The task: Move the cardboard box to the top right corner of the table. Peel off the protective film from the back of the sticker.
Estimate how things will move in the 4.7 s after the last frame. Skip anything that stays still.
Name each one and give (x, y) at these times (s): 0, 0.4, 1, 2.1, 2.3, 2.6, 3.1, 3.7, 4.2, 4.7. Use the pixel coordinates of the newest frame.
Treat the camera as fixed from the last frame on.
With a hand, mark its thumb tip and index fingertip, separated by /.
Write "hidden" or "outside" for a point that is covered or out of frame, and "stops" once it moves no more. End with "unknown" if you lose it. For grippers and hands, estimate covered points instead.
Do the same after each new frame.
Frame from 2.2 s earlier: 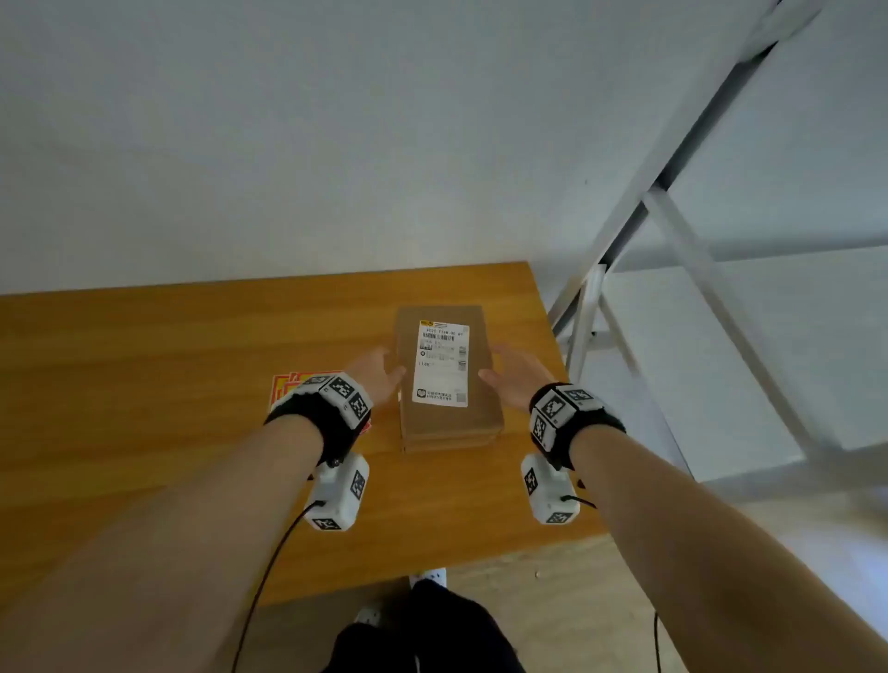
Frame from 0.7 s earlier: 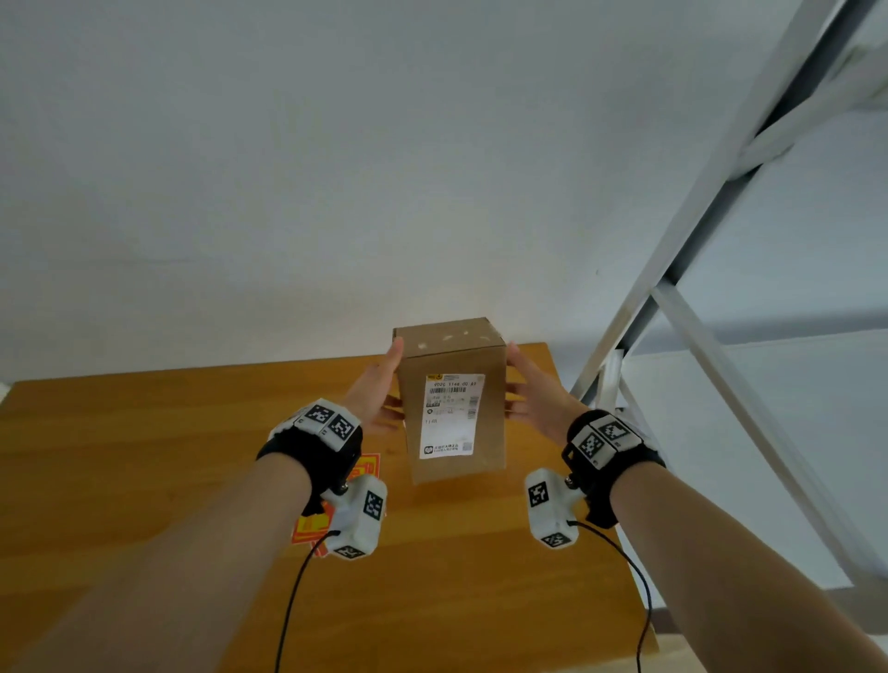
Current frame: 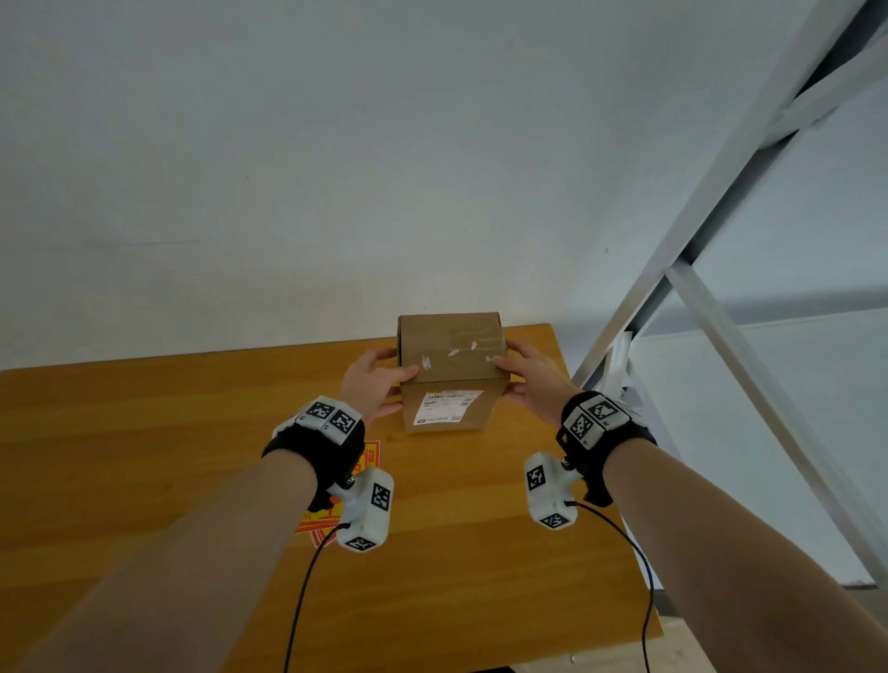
yellow and red fragile sticker: (341, 486) (341, 486) (341, 486) (341, 486) (341, 486) (323, 488) (312, 495) (296, 485) (300, 466) (302, 467)
left hand: (421, 373)/(402, 354) (422, 371)/(398, 351) (355, 394)/(356, 371) (261, 532)/(279, 517) (269, 528)/(286, 518) (274, 518)/(288, 518) (273, 525)/(283, 510) (277, 448)/(282, 467) (299, 449)/(306, 454) (305, 452)/(313, 453)
right hand: (492, 360)/(492, 341) (492, 357)/(493, 339) (458, 389)/(458, 350) (323, 527)/(319, 500) (327, 525)/(322, 482) (328, 524)/(319, 480) (321, 491)/(321, 495) (317, 461)/(314, 457) (301, 476)/(299, 452) (326, 444)/(326, 449)

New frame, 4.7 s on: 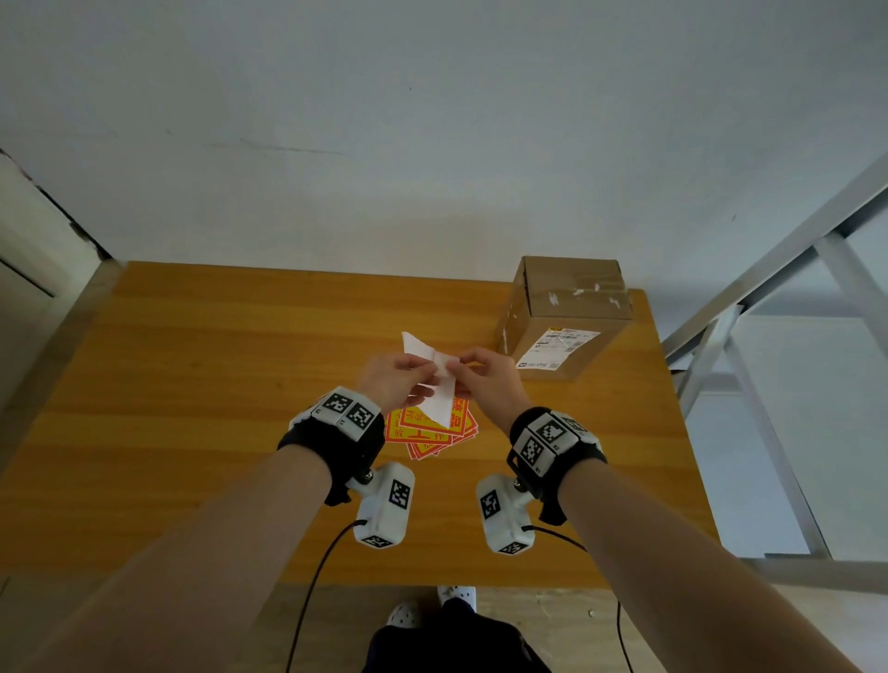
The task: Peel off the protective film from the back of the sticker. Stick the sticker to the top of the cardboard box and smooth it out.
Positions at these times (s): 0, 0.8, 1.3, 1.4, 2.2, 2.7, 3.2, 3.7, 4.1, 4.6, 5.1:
yellow and red fragile sticker: (430, 379) (448, 383) (468, 394) (472, 393) (440, 377) (463, 318) (472, 293) (530, 279) (558, 267) (556, 291) (558, 289)
white sticker backing paper: (430, 379) (410, 395) (400, 419) (400, 420) (406, 426) stops
left hand: (433, 366)/(439, 368) (373, 408)/(376, 412) (360, 433)/(363, 439) (360, 434)/(361, 440) (410, 351)/(416, 368) (431, 329)/(436, 343) (431, 301)/(433, 302) (498, 290)/(491, 288) (548, 267)/(521, 254) (548, 290)/(540, 291) (553, 283)/(537, 280)
right hand: (450, 363)/(450, 367) (471, 365)/(467, 368) (475, 366)/(475, 368) (475, 363)/(472, 365) (438, 357)/(435, 359) (443, 356)/(447, 348) (507, 323)/(529, 312) (577, 299)/(576, 296) (610, 263)/(608, 267) (607, 273)/(609, 288) (610, 274)/(611, 288)

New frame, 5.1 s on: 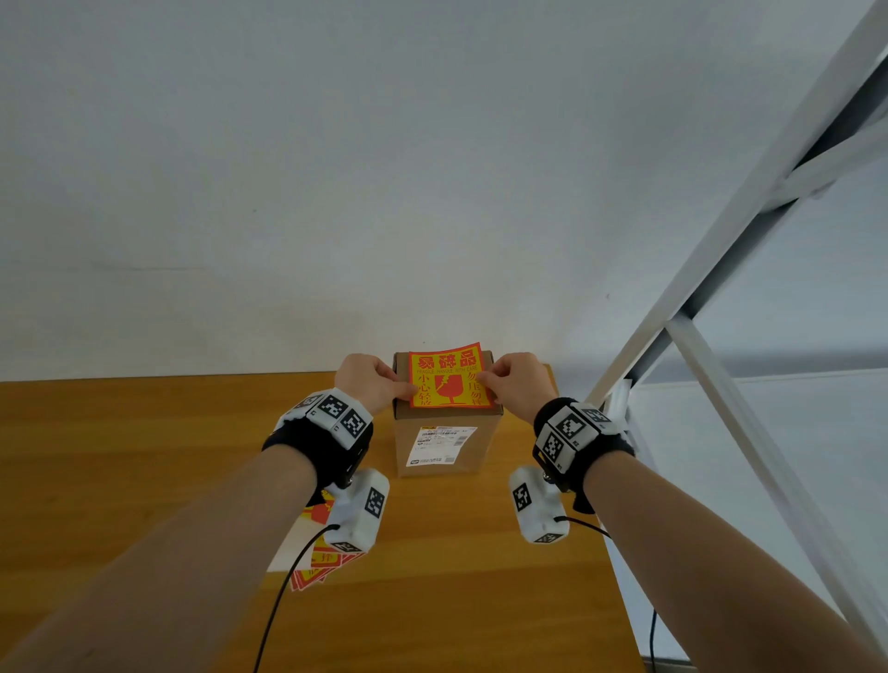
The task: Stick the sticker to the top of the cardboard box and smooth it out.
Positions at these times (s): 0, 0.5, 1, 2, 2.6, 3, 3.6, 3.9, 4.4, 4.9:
left hand: (420, 385)/(400, 384) (420, 386)/(400, 383) (418, 380)/(399, 380) (440, 410)/(437, 366) (434, 382)/(431, 345) (438, 386)/(432, 347) (433, 416)/(426, 373) (424, 441)/(421, 399) (427, 414)/(426, 400) (406, 426)/(427, 389)
right hand: (479, 369)/(484, 382) (477, 371)/(484, 382) (480, 372)/(493, 383) (441, 417)/(443, 365) (455, 384)/(456, 351) (447, 383)/(448, 349) (442, 420)/(437, 379) (437, 439)/(431, 400) (451, 418)/(442, 397) (485, 420)/(468, 384)

